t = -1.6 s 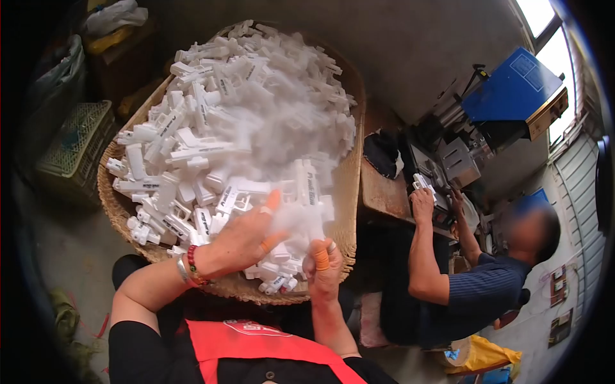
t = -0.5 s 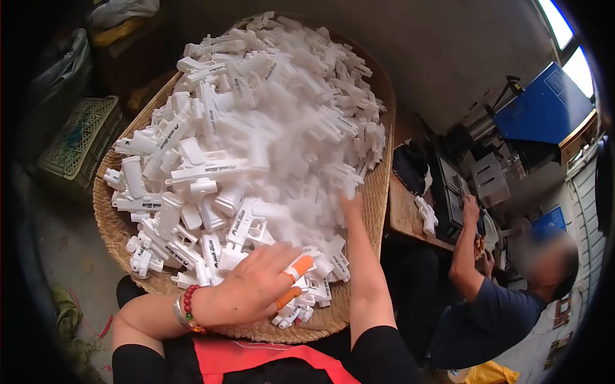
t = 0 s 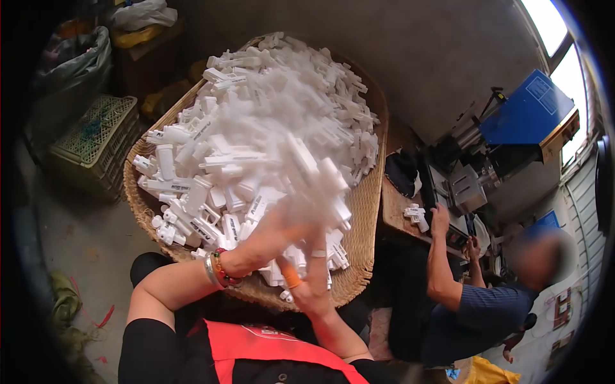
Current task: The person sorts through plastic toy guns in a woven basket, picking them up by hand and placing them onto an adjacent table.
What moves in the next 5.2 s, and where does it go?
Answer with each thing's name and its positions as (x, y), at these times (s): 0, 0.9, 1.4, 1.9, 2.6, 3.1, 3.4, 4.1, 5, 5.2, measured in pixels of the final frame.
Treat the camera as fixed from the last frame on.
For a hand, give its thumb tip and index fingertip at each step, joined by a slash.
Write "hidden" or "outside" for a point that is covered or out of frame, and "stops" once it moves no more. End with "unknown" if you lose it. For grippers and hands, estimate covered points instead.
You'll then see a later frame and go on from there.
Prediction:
white plastic toy gun: (312, 178) (344, 198) (394, 200) (408, 201) (408, 201) (408, 201) (408, 201) hidden hidden hidden
white plastic toy gun: hidden hidden hidden (326, 204) (309, 186) (318, 198) (322, 203) (395, 206) (410, 206) (410, 206)
white plastic toy gun: hidden hidden hidden hidden hidden hidden hidden hidden (330, 192) (323, 208)
left hand: (316, 227)/(312, 206) (318, 251)/(318, 214) (315, 253)/(330, 236) (314, 255)/(326, 238) (304, 217)/(305, 202) (317, 232)/(316, 220) (315, 238)/(314, 229) (309, 234)/(313, 213) (298, 217)/(313, 221) (309, 226)/(316, 227)
right hand: (283, 258)/(314, 224) (311, 247)/(318, 222) (406, 209)/(396, 210) (331, 212)/(339, 206) (329, 244)/(330, 232) (346, 229)/(337, 237) (353, 237)/(341, 247) (406, 206)/(396, 206) (337, 214)/(351, 202) (308, 271)/(315, 247)

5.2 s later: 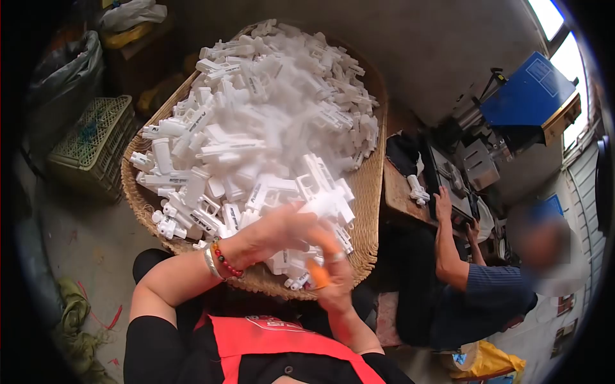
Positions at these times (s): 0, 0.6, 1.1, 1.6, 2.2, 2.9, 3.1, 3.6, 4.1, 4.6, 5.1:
white plastic toy gun: (323, 192) (331, 199) (352, 200) (413, 186) stops
white plastic toy gun: hidden hidden hidden hidden (355, 177) (332, 194) (330, 196) (333, 200) (342, 211) (389, 187) (403, 179)
left hand: (309, 211)/(317, 212) (319, 230)/(321, 219) (329, 248)/(330, 233) (322, 250)/(331, 230) (319, 263)/(328, 244) (313, 228)/(307, 191) (307, 228)/(311, 191) (306, 229)/(316, 200) (308, 244)/(325, 211) (307, 253)/(330, 235) (301, 261)/(316, 246)
right hand: (310, 257)/(316, 232) (357, 237)/(345, 246) (346, 226)/(333, 221) (358, 180)/(358, 172) (374, 175)/(374, 171) (341, 232)/(330, 235) (345, 236)/(336, 240) (343, 233)/(343, 246) (314, 234)/(308, 222) (397, 192)/(387, 198) (320, 213)/(319, 192)

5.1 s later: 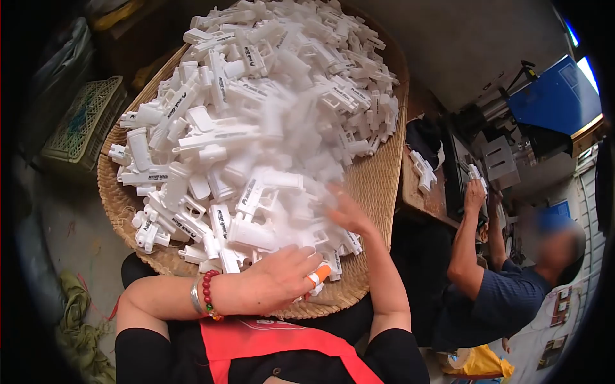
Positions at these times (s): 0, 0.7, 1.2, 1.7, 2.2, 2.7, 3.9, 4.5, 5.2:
white plastic toy gun: (315, 200) (341, 215) (329, 192) (371, 202) (394, 193) (383, 202) (445, 191) stops
white plastic toy gun: (215, 138) (215, 138) (215, 138) (215, 138) (215, 138) (215, 138) (215, 138) (212, 138) (357, 224)
left hand: (300, 286)/(319, 271) (314, 254)/(315, 204) (307, 234)/(306, 192) (321, 260)/(328, 219) (329, 274)/(346, 251) (313, 290)/(330, 275) (299, 288)/(314, 276) (294, 288)/(304, 279) (344, 270)/(349, 235)
right hand: (327, 210)/(328, 185) (410, 213)/(401, 197) (360, 233)/(351, 240) (341, 237)/(332, 213) (385, 204)/(376, 202) (356, 210)/(349, 209) (421, 185)/(418, 184) (247, 154)/(247, 124) (398, 214)/(370, 198)

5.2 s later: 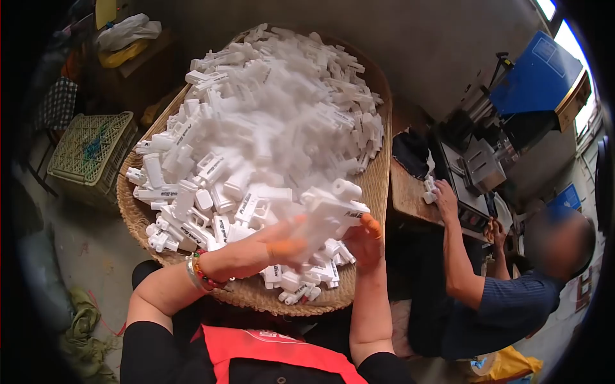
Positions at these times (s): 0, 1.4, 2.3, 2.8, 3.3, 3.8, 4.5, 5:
white plastic toy gun: (327, 213) (332, 190) hidden hidden hidden hidden hidden hidden
white plastic toy gun: hidden hidden (336, 167) (359, 162) (421, 185) (404, 169) hidden hidden
white plastic toy gun: hidden hidden hidden hidden hidden (294, 149) (275, 184) (400, 184)
left hand: (308, 241)/(321, 223) (296, 254)/(310, 231) (283, 271)/(302, 252) (276, 260)/(294, 241) (287, 271)/(303, 253) (278, 267)/(296, 250) (292, 261)/(303, 249) (280, 263)/(302, 247)
right hand: (366, 205)/(342, 195) (372, 198)/(377, 190) (342, 181)/(350, 176) (376, 163)/(385, 154) (425, 212)/(424, 197) (316, 176)/(316, 162) (367, 226)/(377, 206) (419, 209)/(421, 196)

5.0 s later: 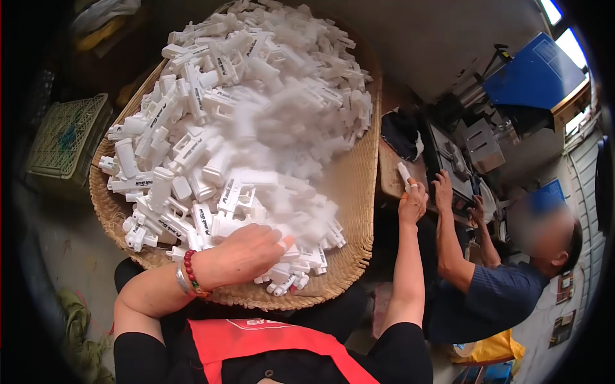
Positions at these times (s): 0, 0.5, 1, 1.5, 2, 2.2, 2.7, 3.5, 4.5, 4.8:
white plastic toy gun: (406, 177) (448, 167) (448, 167) (448, 167) hidden hidden hidden hidden hidden hidden
white plastic toy gun: hidden (296, 188) (223, 195) (262, 214) (409, 172) (395, 181) (395, 181) (395, 181) hidden hidden
white plastic toy gun: hidden hidden hidden hidden hidden hidden (310, 204) (409, 177) (415, 181) (415, 181)
white plastic toy gun: hidden hidden hidden hidden hidden hidden hidden hidden (359, 217) (316, 207)
left hand: (268, 257)/(291, 240) (273, 258)/(286, 245) (281, 223)/(263, 157) (270, 212)/(272, 174) (271, 211)/(281, 185) (272, 211)/(282, 185) (264, 209)/(262, 165) (276, 219)/(280, 175) (295, 251)/(302, 190) (282, 249)/(295, 212)
right hand: (409, 194)/(412, 180) (304, 186)/(309, 179) (334, 220)/(351, 191) (337, 228)/(336, 208) (417, 177)/(414, 177) (332, 196)/(331, 185) (322, 223)/(335, 196) (416, 184)/(409, 187) (387, 208)/(374, 185) (388, 220)/(374, 198)

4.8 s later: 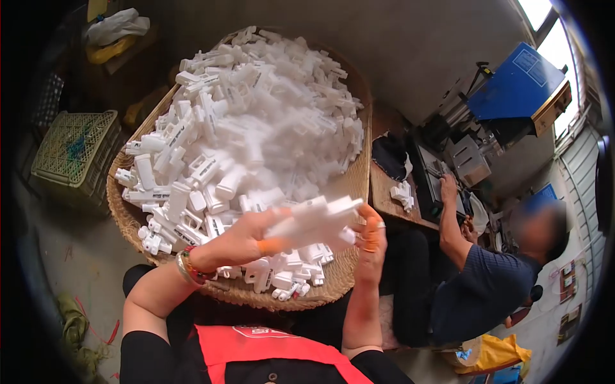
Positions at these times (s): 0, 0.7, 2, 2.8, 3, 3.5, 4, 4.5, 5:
white plastic toy gun: (315, 221) (303, 241) (397, 186) (397, 186) (397, 186) (397, 186) (397, 186) (397, 186) hidden
white plastic toy gun: hidden hidden (300, 104) (291, 174) (296, 176) (308, 191) (372, 175) (218, 189) (218, 189)
left hand: (291, 244)/(300, 216) (288, 242)/(293, 227) (283, 222)/(297, 207) (273, 215)/(278, 181) (268, 202)/(282, 191) (296, 227)/(300, 208) (289, 213)/(299, 202) (166, 225)/(266, 270) (153, 211)/(231, 265)
right hand: (375, 221)/(364, 206) (348, 230)/(339, 232) (303, 122)/(311, 127) (348, 209)/(331, 211) (333, 211)/(322, 221) (305, 228)/(294, 218) (391, 200)/(387, 200) (353, 197)/(351, 195) (323, 208)/(331, 195)

